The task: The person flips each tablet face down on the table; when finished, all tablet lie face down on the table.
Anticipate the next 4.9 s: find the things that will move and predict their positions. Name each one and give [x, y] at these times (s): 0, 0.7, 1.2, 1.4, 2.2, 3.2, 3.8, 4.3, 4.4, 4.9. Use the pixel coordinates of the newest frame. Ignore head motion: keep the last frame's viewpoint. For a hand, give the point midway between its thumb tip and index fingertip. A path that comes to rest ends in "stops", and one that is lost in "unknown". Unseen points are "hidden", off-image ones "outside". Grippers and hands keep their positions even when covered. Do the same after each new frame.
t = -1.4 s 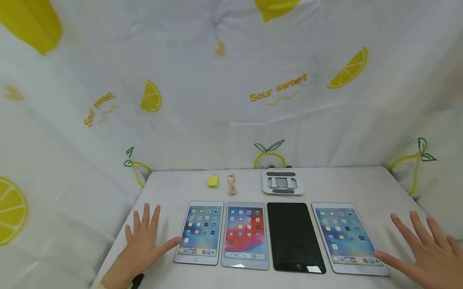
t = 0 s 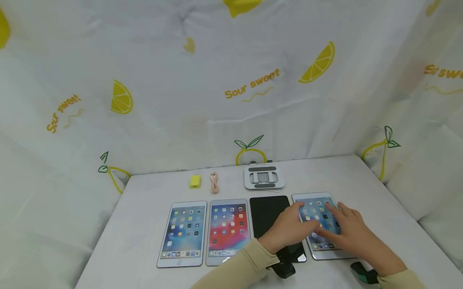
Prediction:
gold tablet with blue wallpaper: [323, 224] [323, 224] [323, 224] [323, 224] [320, 219] [312, 218] stops
left hand: [319, 213] [321, 219] [320, 218] [319, 217] [310, 204] [306, 196] stops
right hand: [328, 217] [331, 219] [330, 218] [330, 217] [324, 215] [314, 210] [310, 209] [309, 208] [310, 209] [315, 205]

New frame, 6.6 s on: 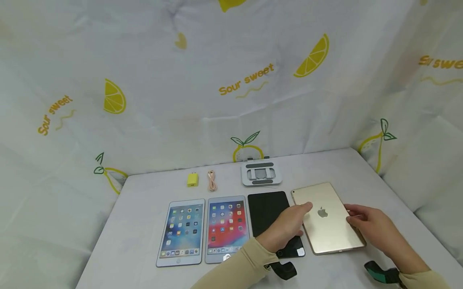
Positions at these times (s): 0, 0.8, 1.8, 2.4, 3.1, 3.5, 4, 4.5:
left hand: [316, 207] [321, 212] [268, 214] [264, 211] [262, 207] [258, 204] [256, 201] [257, 199]
right hand: [354, 212] [347, 214] [283, 209] [280, 210] [276, 210] [274, 210] [271, 210] [266, 209]

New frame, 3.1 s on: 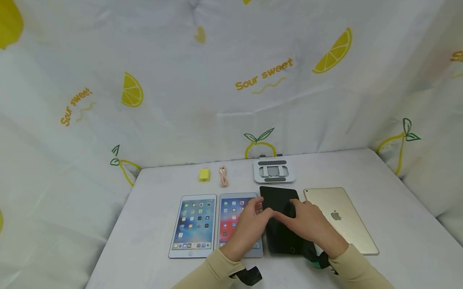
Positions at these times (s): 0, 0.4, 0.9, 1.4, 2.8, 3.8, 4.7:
gray tablet with black screen: [284, 220] [283, 219] [280, 219] [278, 218] [272, 217] [270, 217] [278, 216]
left hand: [275, 204] [271, 201] [269, 198] [270, 196] [272, 195] [275, 194] [282, 202]
right hand: [289, 209] [287, 208] [284, 208] [279, 207] [274, 206] [274, 203] [284, 201]

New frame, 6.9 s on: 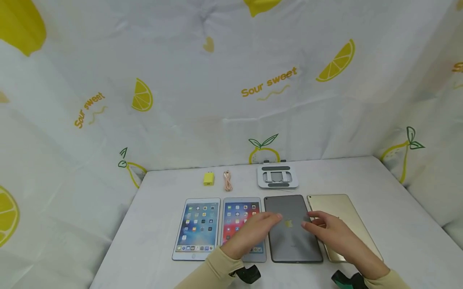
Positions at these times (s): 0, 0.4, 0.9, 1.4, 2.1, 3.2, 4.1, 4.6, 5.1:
left hand: [287, 217] [287, 216] [262, 210] [242, 216] [241, 214] [231, 205] [232, 199] [235, 198] [238, 200]
right hand: [311, 219] [310, 220] [280, 209] [254, 212] [253, 216] [252, 216] [242, 214] stops

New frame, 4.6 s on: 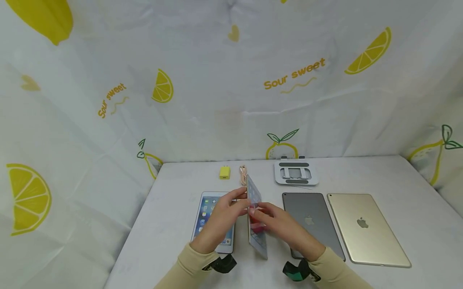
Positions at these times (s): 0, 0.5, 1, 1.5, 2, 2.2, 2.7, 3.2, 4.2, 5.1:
gold tablet with red wallpaper: [256, 218] [256, 217] [255, 217] [254, 216] [254, 217] [255, 218] [264, 220] [265, 220] [264, 222] [261, 222]
left hand: [254, 194] [257, 196] [257, 196] [257, 195] [260, 196] [261, 198] [266, 210] [264, 211] [260, 210] [259, 211]
right hand: [258, 209] [259, 208] [257, 208] [256, 206] [256, 205] [259, 205] [276, 210] [283, 211] [286, 215] [281, 218]

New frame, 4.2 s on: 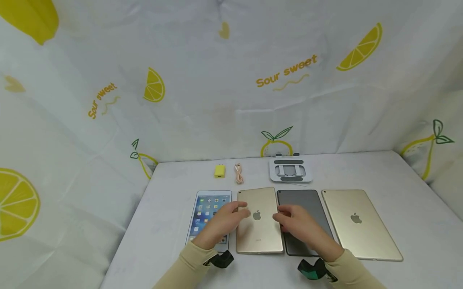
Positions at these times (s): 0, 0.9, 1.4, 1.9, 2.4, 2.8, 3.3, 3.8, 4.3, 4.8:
left hand: [254, 209] [254, 209] [241, 210] [200, 214] [197, 214] [197, 210] [198, 205] [203, 200] [211, 195] [211, 193]
right hand: [281, 212] [275, 216] [262, 215] [224, 211] [220, 216] [220, 215] [220, 215] [220, 213] [219, 211] [217, 207]

